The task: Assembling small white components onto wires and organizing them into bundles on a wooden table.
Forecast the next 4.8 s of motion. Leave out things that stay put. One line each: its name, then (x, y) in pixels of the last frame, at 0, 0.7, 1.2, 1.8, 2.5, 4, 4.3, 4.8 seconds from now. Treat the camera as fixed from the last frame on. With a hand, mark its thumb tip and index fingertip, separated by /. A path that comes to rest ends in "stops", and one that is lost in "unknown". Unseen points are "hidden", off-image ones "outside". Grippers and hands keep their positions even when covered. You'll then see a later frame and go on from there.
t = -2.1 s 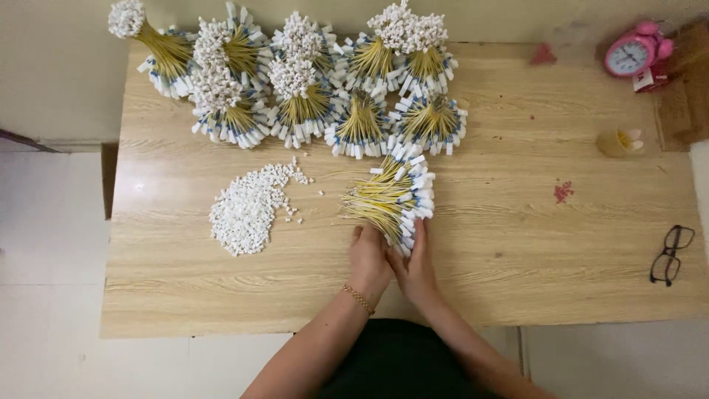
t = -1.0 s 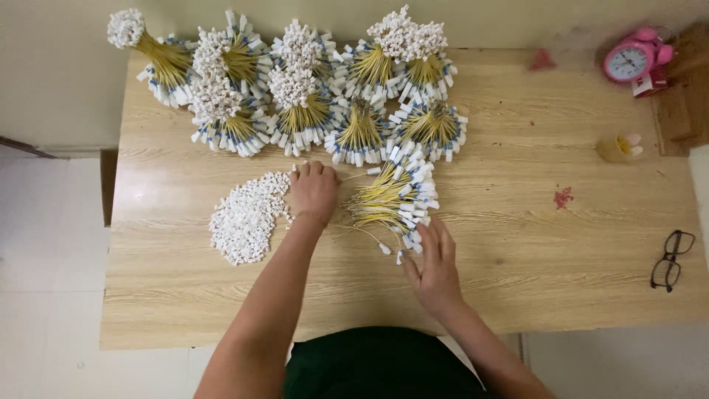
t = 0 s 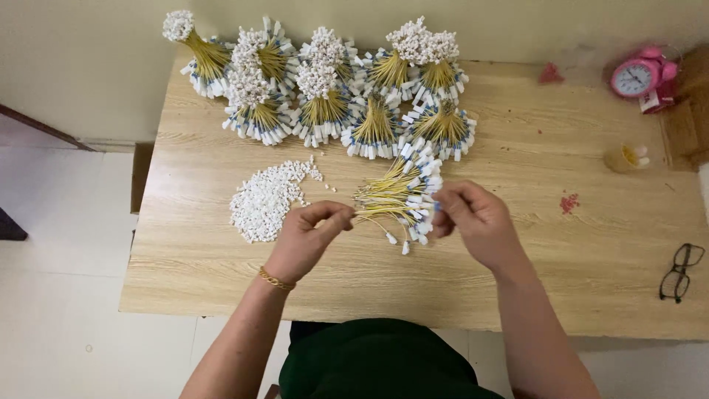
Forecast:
yellow wire with white end: (394, 206) (371, 252) (391, 209) (373, 216) (351, 225) (344, 225) (340, 225) (330, 226)
small white connector: hidden hidden (335, 192) (335, 201) (336, 218) (332, 221) (332, 221) (323, 217)
left hand: (352, 217)/(357, 216) (355, 255)/(355, 257) (333, 194)/(334, 189) (338, 199)/(342, 191) (328, 217)/(339, 217) (324, 218)/(333, 223) (328, 220)/(331, 224) (317, 212)/(323, 218)
right hand: (439, 197)/(431, 201) (363, 250)/(361, 250) (385, 210)/(384, 209) (361, 217)/(362, 211) (342, 219)/(339, 222) (332, 221)/(335, 225) (326, 222)/(327, 224) (325, 225)/(327, 223)

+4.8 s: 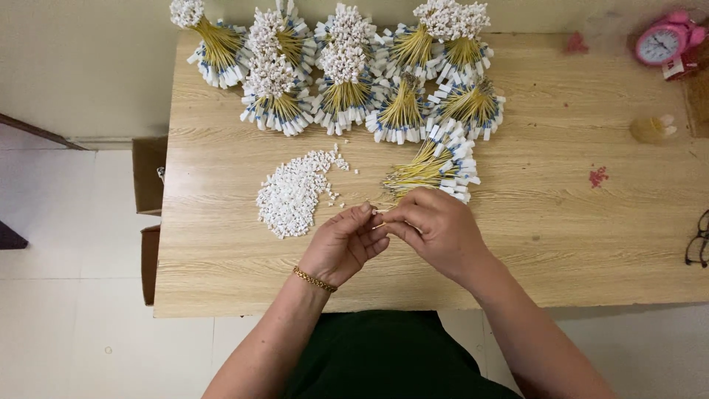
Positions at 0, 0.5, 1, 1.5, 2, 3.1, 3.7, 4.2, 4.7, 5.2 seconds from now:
yellow wire with white end: (392, 223) (398, 221) (400, 223) (402, 226) (399, 225) (395, 228) (396, 247) (397, 253) stops
yellow wire with white end: hidden hidden hidden hidden hidden hidden hidden (407, 213) (411, 222) (398, 233)
small white connector: (373, 212) (374, 217) (379, 220) (382, 224) (380, 223) (382, 224) hidden hidden (364, 249) (364, 249)
left hand: (366, 206)/(373, 213) (367, 215)/(372, 210) (370, 218)/(376, 214) (374, 220)/(379, 217) (371, 221)/(378, 217) (376, 225)/(380, 221) (362, 248)/(363, 246) (387, 229)/(389, 212) (377, 224)/(378, 225) (380, 236)/(379, 237)
right hand: (386, 222)/(388, 220) (391, 219)/(399, 222) (394, 221)/(399, 222) (394, 222)/(403, 226) (392, 221)/(401, 224) (387, 222)/(397, 228) (435, 222)/(440, 219) (417, 224)/(421, 220) (448, 230)/(443, 223) (387, 232)/(387, 235)

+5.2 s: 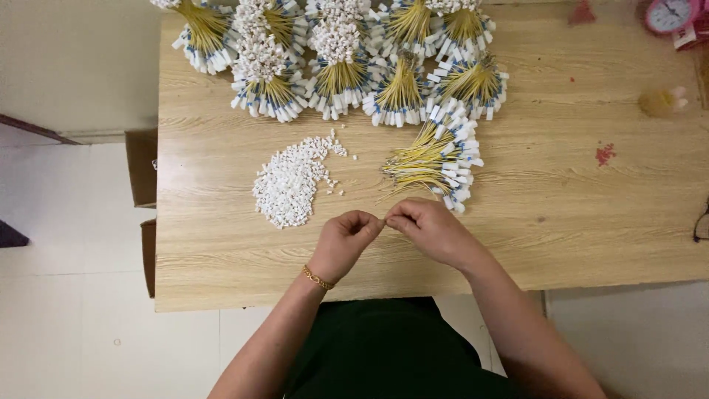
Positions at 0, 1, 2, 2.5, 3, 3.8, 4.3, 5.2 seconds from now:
yellow wire with white end: (399, 221) (435, 184) (417, 214) (418, 214) (408, 220) stops
left hand: (380, 225)/(380, 226) (356, 161)/(353, 159) (388, 211)/(388, 208) (378, 210)/(384, 199) (374, 217)/(375, 208) (377, 217)/(382, 207) stops
right hand: (388, 220)/(388, 223) (418, 186)/(416, 185) (399, 212)/(399, 210) (400, 212)/(403, 211) (392, 218)/(396, 219) (397, 215)/(400, 217) (399, 216)/(402, 217) (404, 213)/(408, 217)

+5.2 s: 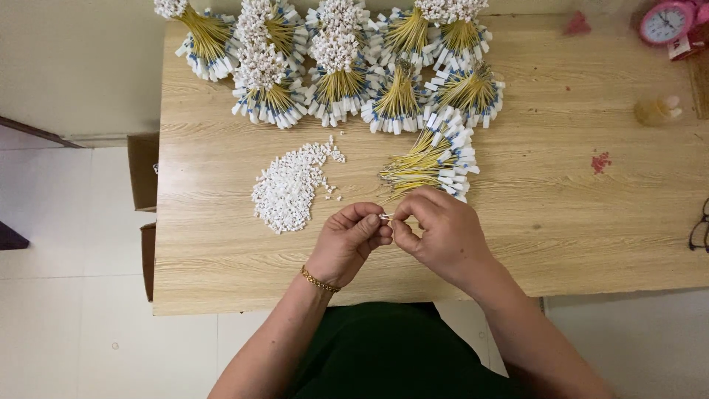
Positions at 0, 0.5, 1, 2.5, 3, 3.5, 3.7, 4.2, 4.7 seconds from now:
yellow wire with white end: (401, 221) (398, 227) (392, 227) (386, 228) (386, 228) (386, 228) (386, 228) (386, 228) hidden
yellow wire with white end: hidden hidden hidden (411, 214) (401, 231) (419, 222) (419, 220) (422, 223) (415, 230)
small white connector: (382, 217) (385, 222) hidden (357, 239) (357, 239) (357, 239) (357, 239) (357, 239) hidden
small white connector: hidden hidden hidden hidden hidden (339, 198) (345, 201) (363, 210) (389, 222)
left hand: (376, 218)/(381, 212) (379, 222)/(382, 217) (366, 231)/(367, 228) (365, 224)/(368, 225) (384, 231)/(384, 233) (349, 206)/(342, 198) (341, 200)/(337, 199) (371, 206)/(373, 195) (383, 224)/(393, 215)
right hand: (397, 217)/(401, 222) (393, 224)/(399, 229) (400, 220)/(403, 220) (451, 215)/(460, 201) (389, 232)/(390, 232) (407, 222)/(406, 219) (407, 219)/(406, 216) (407, 224)/(409, 221) (407, 229)/(407, 233)

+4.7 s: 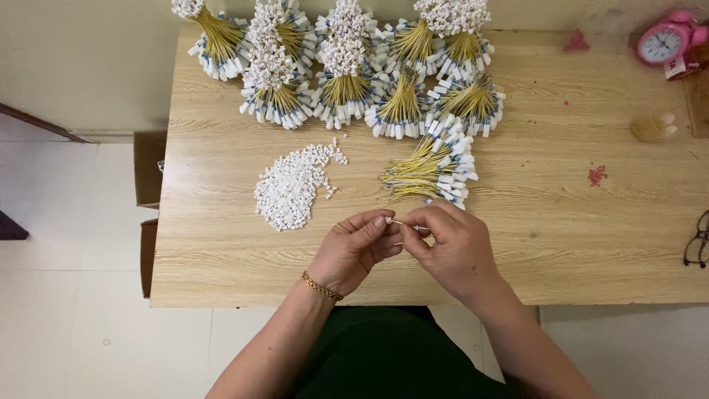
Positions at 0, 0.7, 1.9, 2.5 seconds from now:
yellow wire with white end: (413, 227) (406, 227) (402, 221) (396, 221)
left hand: (382, 221)/(393, 214) (382, 220)/(392, 217) (375, 216)/(380, 211) (370, 216)/(376, 212)

